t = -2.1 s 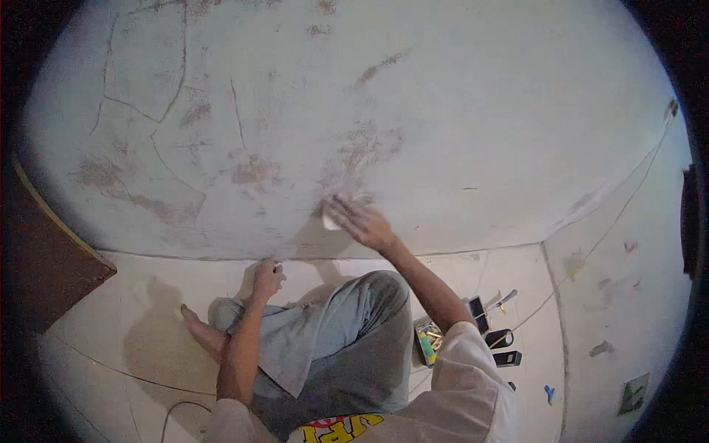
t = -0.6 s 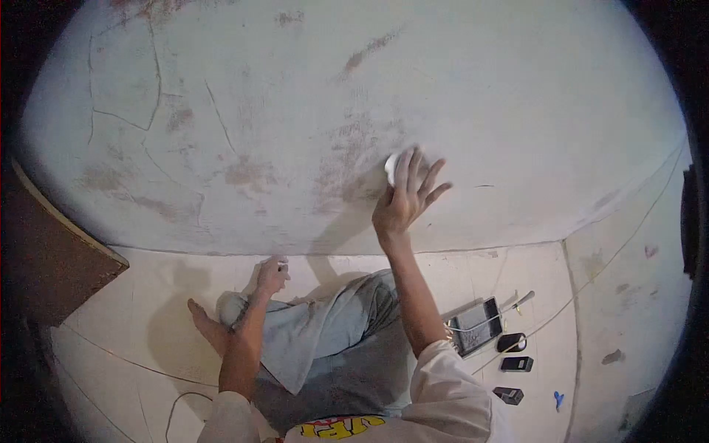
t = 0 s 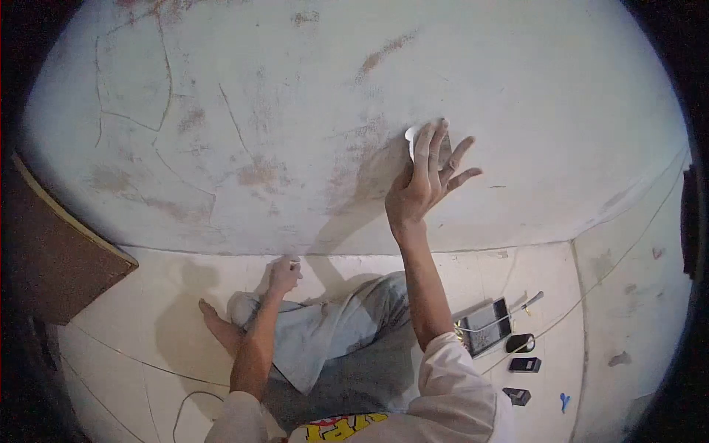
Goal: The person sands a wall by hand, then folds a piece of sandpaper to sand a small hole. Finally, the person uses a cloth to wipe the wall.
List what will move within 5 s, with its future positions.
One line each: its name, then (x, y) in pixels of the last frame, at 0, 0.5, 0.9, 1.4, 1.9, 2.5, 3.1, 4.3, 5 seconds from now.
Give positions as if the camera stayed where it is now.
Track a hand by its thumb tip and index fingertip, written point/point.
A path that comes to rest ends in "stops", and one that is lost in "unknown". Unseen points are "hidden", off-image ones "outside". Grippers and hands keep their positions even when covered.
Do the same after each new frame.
folded reddish-brown sandpaper with white backing: (425, 145) (394, 199) (404, 185) (418, 165) (415, 165) (408, 171) (403, 183) (432, 140) (402, 185)
right hand: (419, 150)/(431, 121) (393, 202)/(402, 179) (400, 195)/(408, 168) (413, 175)/(424, 142) (409, 164)/(420, 139) (405, 177)/(415, 147) (398, 187)/(410, 160) (420, 155)/(440, 124) (395, 191)/(406, 165)

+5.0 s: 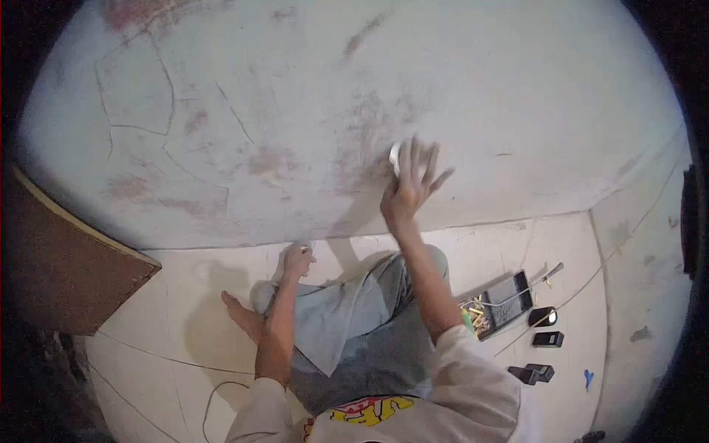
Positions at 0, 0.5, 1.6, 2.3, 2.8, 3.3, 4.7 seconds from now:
folded reddish-brown sandpaper with white backing: (404, 158) (424, 113) (438, 121) (417, 133) (435, 91) (419, 134) (418, 153)
right hand: (399, 165)/(406, 140) (414, 120)/(426, 92) (403, 141)/(422, 122) (396, 138)/(406, 112) (406, 110)/(422, 83) (403, 143)/(410, 121) (411, 157)/(420, 133)

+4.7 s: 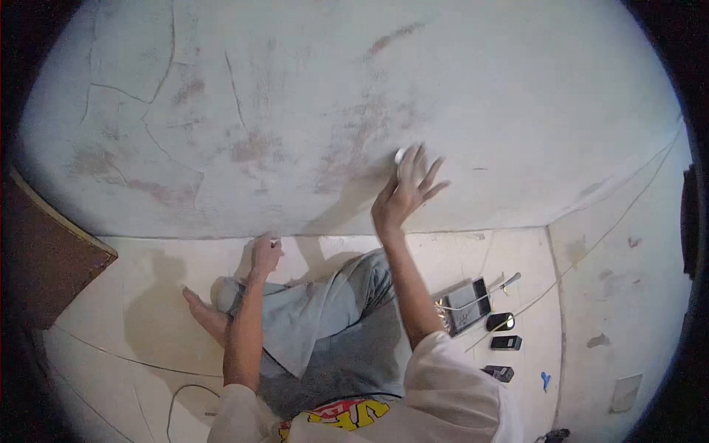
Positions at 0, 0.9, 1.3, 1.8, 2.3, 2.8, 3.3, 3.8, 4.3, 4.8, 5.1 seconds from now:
folded reddish-brown sandpaper with white backing: (407, 163) (394, 169) (397, 175) (422, 147) (431, 131) (443, 119) (420, 136) (428, 129) (418, 142) (429, 131) (383, 186)
right hand: (398, 166)/(411, 143) (390, 170)/(404, 147) (393, 178)/(404, 155) (410, 157)/(427, 130) (420, 141)/(439, 116) (428, 137)/(447, 107) (411, 150)/(426, 119) (417, 141)/(435, 111) (407, 150)/(426, 122) (417, 140)/(435, 114) (382, 182)/(393, 158)

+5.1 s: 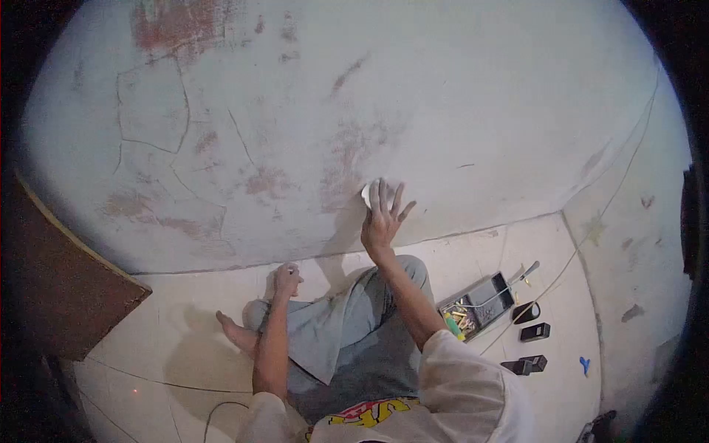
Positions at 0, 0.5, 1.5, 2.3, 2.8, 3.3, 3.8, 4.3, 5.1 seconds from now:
folded reddish-brown sandpaper with white backing: (376, 196) (375, 199) (376, 200) (319, 251) (322, 256) (320, 253) (319, 252) stops
left hand: (297, 267)/(296, 266) (295, 268)/(295, 265) (298, 269)/(299, 267) (302, 255)/(307, 264) (311, 251)/(311, 253) (308, 251)/(305, 250) (306, 251)/(303, 253) stops
right hand: (375, 193)/(379, 171) (371, 195)/(376, 174) (373, 199)/(376, 178) (322, 247)/(323, 252) (324, 244)/(326, 249) (324, 241)/(325, 246) (322, 244)/(326, 253) stops

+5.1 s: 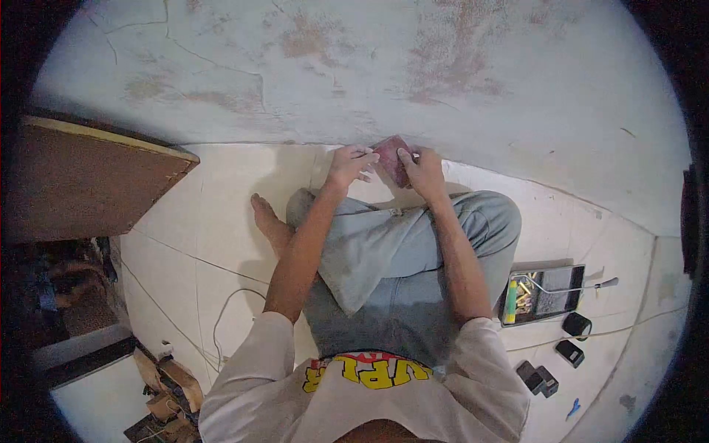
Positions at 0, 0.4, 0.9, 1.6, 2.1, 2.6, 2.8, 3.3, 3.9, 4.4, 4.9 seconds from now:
folded reddish-brown sandpaper with white backing: (393, 159) (393, 162) (392, 158) (392, 159) (393, 162) (393, 162) (391, 157) (393, 159) (367, 164) (389, 143) (390, 141)
left hand: (378, 153)/(374, 152) (378, 155)/(376, 155) (377, 153)/(374, 153) (377, 155)/(372, 153) (379, 156)/(374, 156) (379, 156)/(374, 155) (377, 154)/(372, 151) (377, 153)/(372, 152) (362, 153)/(367, 148) (358, 147)/(361, 148) (359, 145)/(360, 146)
right hand: (400, 149)/(409, 154) (402, 148)/(411, 155) (399, 149)/(407, 151) (399, 147)/(405, 149) (401, 148)/(406, 151) (400, 147)/(408, 154) (399, 145)/(408, 151) (402, 146)/(410, 148) (377, 171)/(371, 155) (408, 162)/(403, 149) (413, 155)/(403, 138)

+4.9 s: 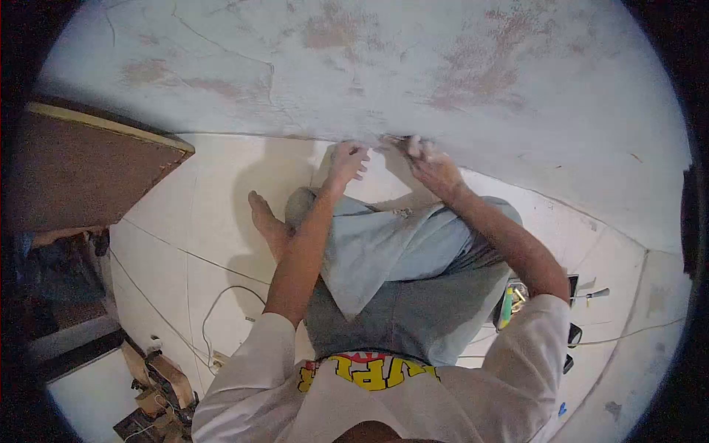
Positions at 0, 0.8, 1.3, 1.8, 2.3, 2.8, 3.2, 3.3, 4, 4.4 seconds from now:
folded reddish-brown sandpaper with white backing: (400, 145) (441, 149) (446, 150) (413, 143) (391, 139) (399, 142) (442, 148) (426, 144) (393, 139) (442, 146)
right hand: (422, 161)/(413, 143) (456, 159)/(448, 142) (459, 159)/(445, 141) (435, 158)/(418, 141) (413, 150)/(405, 133) (422, 157)/(415, 139) (455, 159)/(443, 141) (440, 154)/(426, 136) (423, 155)/(412, 140) (453, 160)/(443, 142)

